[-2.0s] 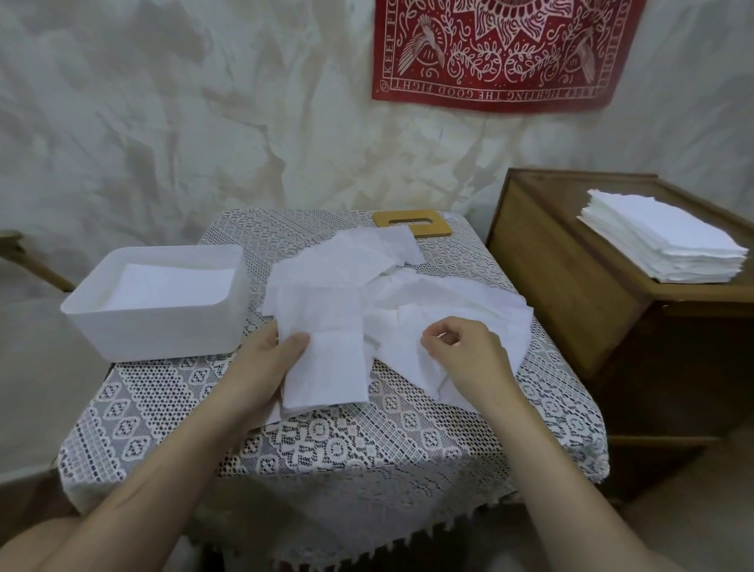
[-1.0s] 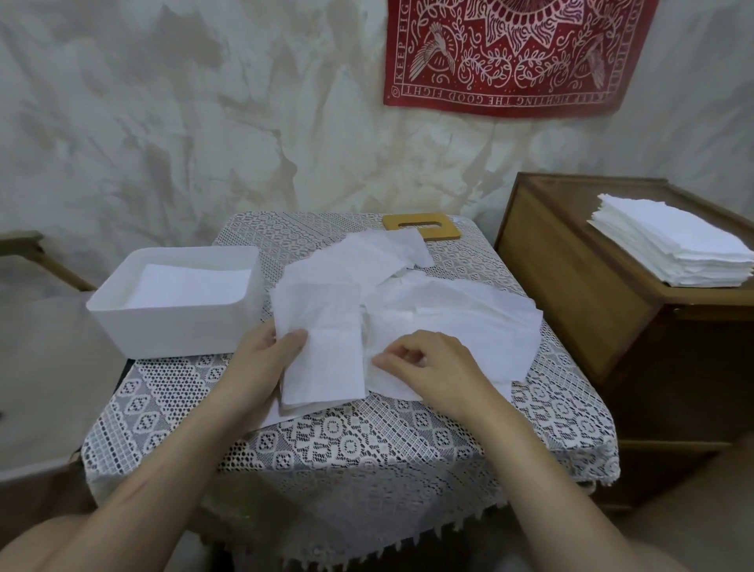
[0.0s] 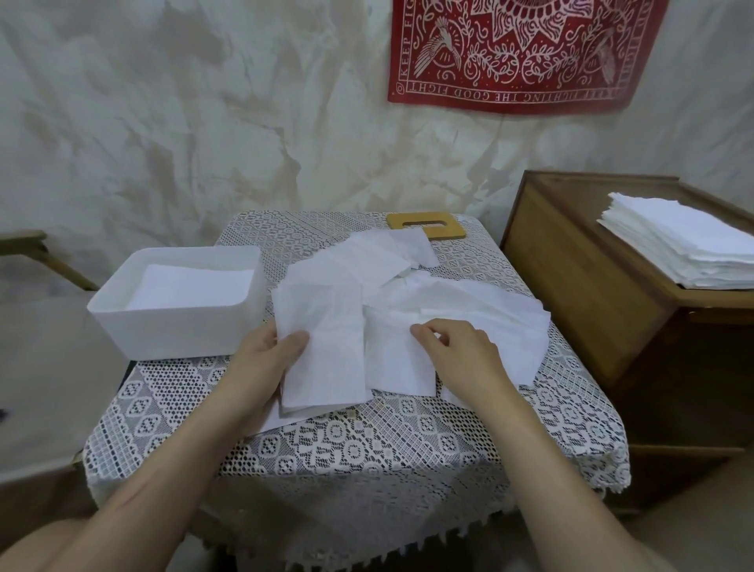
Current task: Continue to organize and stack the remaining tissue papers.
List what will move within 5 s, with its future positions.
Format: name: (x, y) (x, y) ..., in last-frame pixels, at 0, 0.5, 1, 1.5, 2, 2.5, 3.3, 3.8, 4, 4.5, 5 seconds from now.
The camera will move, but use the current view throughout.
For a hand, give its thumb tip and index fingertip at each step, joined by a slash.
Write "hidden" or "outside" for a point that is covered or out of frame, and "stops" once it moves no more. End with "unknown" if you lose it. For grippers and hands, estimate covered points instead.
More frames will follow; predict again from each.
white tissue sheet: (401, 351) (404, 353) (406, 358) (438, 355) (422, 361) (420, 360) (465, 337) (456, 370) (457, 366) (441, 359) (453, 321)
right hand: (417, 324)/(417, 348) (429, 329)/(409, 324) (418, 336)/(415, 339) (456, 329)/(455, 321) (421, 331)/(420, 317) (417, 331)/(419, 318) (471, 307)/(466, 310) (463, 338)/(476, 349) (478, 323)/(495, 343) (442, 325)/(462, 340) (453, 304)/(447, 303)

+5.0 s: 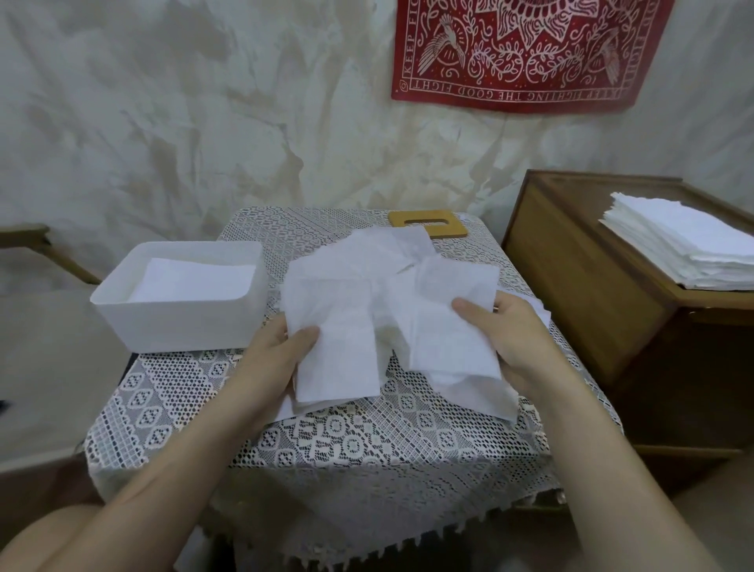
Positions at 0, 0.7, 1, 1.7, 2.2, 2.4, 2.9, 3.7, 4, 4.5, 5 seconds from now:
stack of white tissues: (335, 340) (333, 348) (329, 349) (355, 354) (355, 350) (355, 350) (368, 342) (356, 342) (367, 351) (368, 347) (375, 354)
white tissue sheet: (454, 318) (367, 346) (363, 349) (359, 354) (358, 350) (357, 350) hidden hidden hidden hidden hidden
left hand: (315, 328)/(322, 314) (329, 328)/(342, 321) (323, 325)/(333, 324) (342, 342)/(348, 326) (351, 334)/(347, 321) (358, 343)/(351, 323) (367, 350)/(356, 328) (325, 328)/(333, 313) (343, 339)/(336, 321) (345, 325)/(335, 311) (368, 338)/(345, 319)
right hand: (453, 302)/(447, 300) (381, 331)/(374, 322) (403, 325)/(401, 327) (387, 315)/(389, 321) (377, 330)/(372, 336) (377, 329)/(373, 341) (383, 327)/(379, 330) (387, 351)/(384, 331) (396, 347)/(397, 325) (396, 350)/(397, 328) (404, 332)/(405, 350)

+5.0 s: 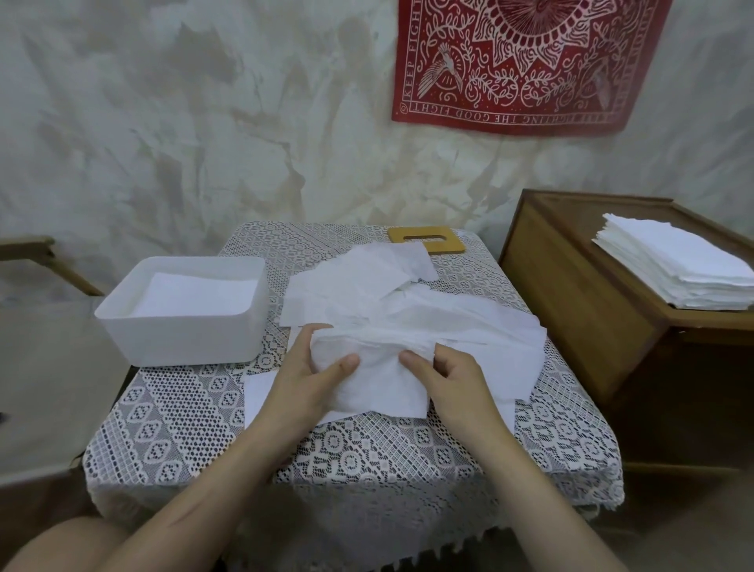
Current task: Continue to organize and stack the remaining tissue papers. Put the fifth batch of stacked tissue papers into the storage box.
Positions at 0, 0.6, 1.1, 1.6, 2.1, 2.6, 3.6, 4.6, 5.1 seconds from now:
stack of white tissues: (373, 370) (379, 364) (375, 387) (375, 367) (386, 360) (371, 359) (386, 346) (267, 361) (168, 282)
left hand: (366, 355)/(344, 335) (366, 361)/(353, 336) (361, 379)/(360, 371) (363, 345)/(367, 333) (363, 334)/(377, 332) (352, 335)/(358, 323) (375, 343)/(374, 327) (212, 352)/(215, 347) (100, 282)/(106, 257)
right hand: (402, 349)/(403, 366) (404, 374)/(400, 357) (416, 348)/(407, 344) (398, 341)/(387, 333) (405, 337)/(400, 347) (382, 356)/(378, 348) (397, 327)/(391, 327) (329, 336)/(335, 328) (244, 270)/(230, 254)

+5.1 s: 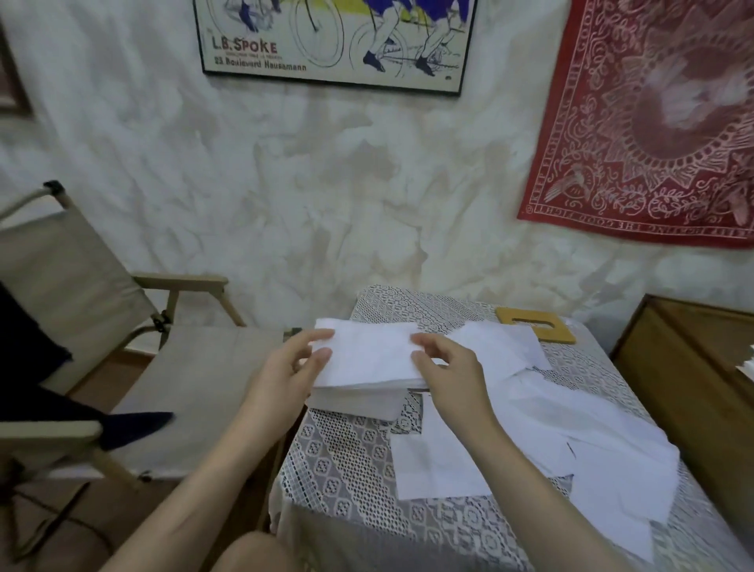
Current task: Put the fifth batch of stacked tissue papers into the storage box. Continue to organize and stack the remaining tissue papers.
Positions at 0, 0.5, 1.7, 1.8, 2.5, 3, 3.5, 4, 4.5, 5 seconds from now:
thin bundle of white tissues: hidden hidden (462, 434) (462, 434) (480, 438) (490, 432) (499, 443) (436, 437) (436, 432) (450, 435)
white tissue sheet: hidden hidden hidden hidden hidden hidden hidden (481, 445) (474, 444) (514, 428)
left hand: (325, 346)/(334, 330) (321, 338)/(330, 335) (443, 409)/(446, 398) (456, 424)/(456, 408) (483, 441)/(472, 436) (490, 439)/(477, 428) (485, 426)/(486, 423) (424, 412)/(430, 423) (425, 407)/(431, 421) (436, 407)/(445, 403)
right hand: (419, 352)/(411, 337) (400, 352)/(394, 339) (485, 417)/(479, 404) (494, 437)/(490, 421) (491, 425)/(487, 429) (508, 427)/(507, 435) (516, 426)/(513, 429) (492, 437)/(486, 440) (464, 438)/(462, 435) (536, 424)/(528, 425)

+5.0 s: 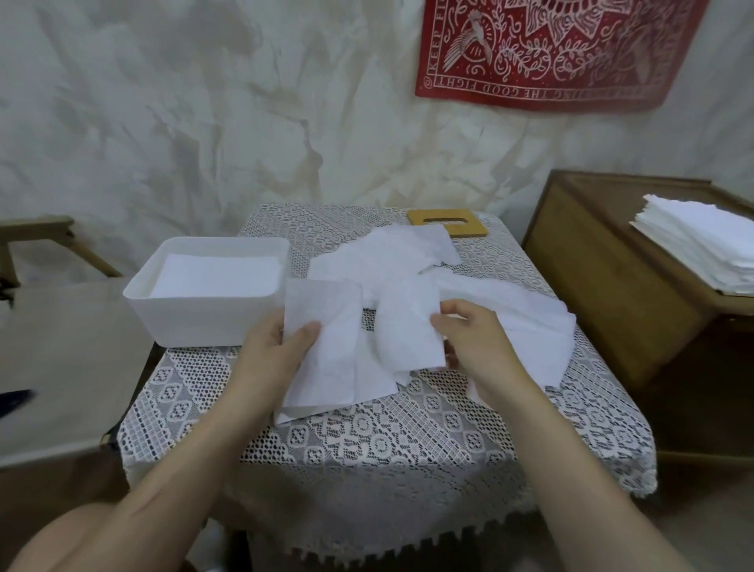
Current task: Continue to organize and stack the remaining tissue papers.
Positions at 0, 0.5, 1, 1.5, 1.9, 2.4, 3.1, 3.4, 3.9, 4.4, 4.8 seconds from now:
thin bundle of white tissues: (322, 343) (365, 342) (363, 339) (373, 344) (383, 346) (323, 344) (310, 343) (331, 344) (326, 348) (321, 349) (318, 346)
white tissue sheet: (409, 324) (423, 343) (438, 317) (386, 341) (384, 346) hidden hidden hidden hidden hidden hidden
white tissue sheet: hidden hidden hidden hidden hidden (365, 368) (367, 363) (415, 341) (408, 354) (397, 355) (393, 346)
left hand: (314, 317)/(322, 310) (353, 317)/(364, 319) (343, 317)/(357, 314) (350, 298)/(350, 306) (363, 327)/(373, 325) (318, 325)/(320, 335) (302, 323)/(310, 333) (321, 323)/(328, 323) (313, 326)/(322, 323) (309, 329)/(317, 325) (307, 324)/(316, 315)
right hand: (432, 315)/(424, 318) (430, 329)/(436, 338) (453, 302)/(442, 304) (401, 320)/(397, 328) (390, 323)/(388, 329) (373, 325)/(371, 331) (369, 328)/(367, 330) (452, 333)/(453, 337) (420, 339)/(418, 325) (397, 373)/(400, 345) (409, 335)/(404, 341)

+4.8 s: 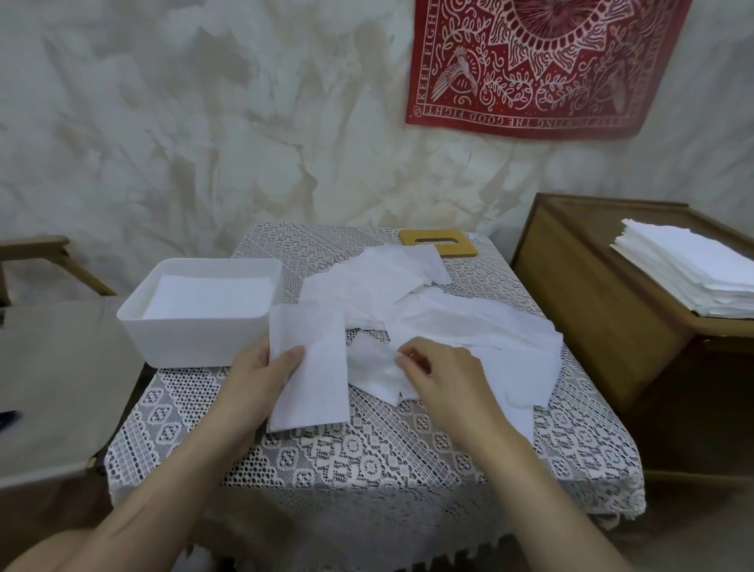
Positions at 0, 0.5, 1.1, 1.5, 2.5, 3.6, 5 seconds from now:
thin bundle of white tissues: (309, 367) (333, 369) (356, 373) (362, 373) (378, 365) (369, 363) (349, 359)
white tissue sheet: (383, 367) (430, 373) (384, 367) (373, 371) (380, 365) hidden hidden
white tissue sheet: (507, 394) (507, 394) (507, 394) (507, 394) (507, 394) (495, 394) (426, 373)
left hand: (298, 344)/(307, 336) (323, 347)/(331, 342) (338, 344)/(354, 338) (343, 341)/(361, 340) (366, 364)/(372, 355) (357, 358)/(364, 349) (337, 353)/(345, 347)
right hand: (398, 355)/(394, 362) (432, 354)/(442, 363) (395, 352)/(394, 351) (379, 352)/(380, 353) (403, 348)/(412, 366) (520, 373)/(517, 376) (433, 348)/(445, 358)

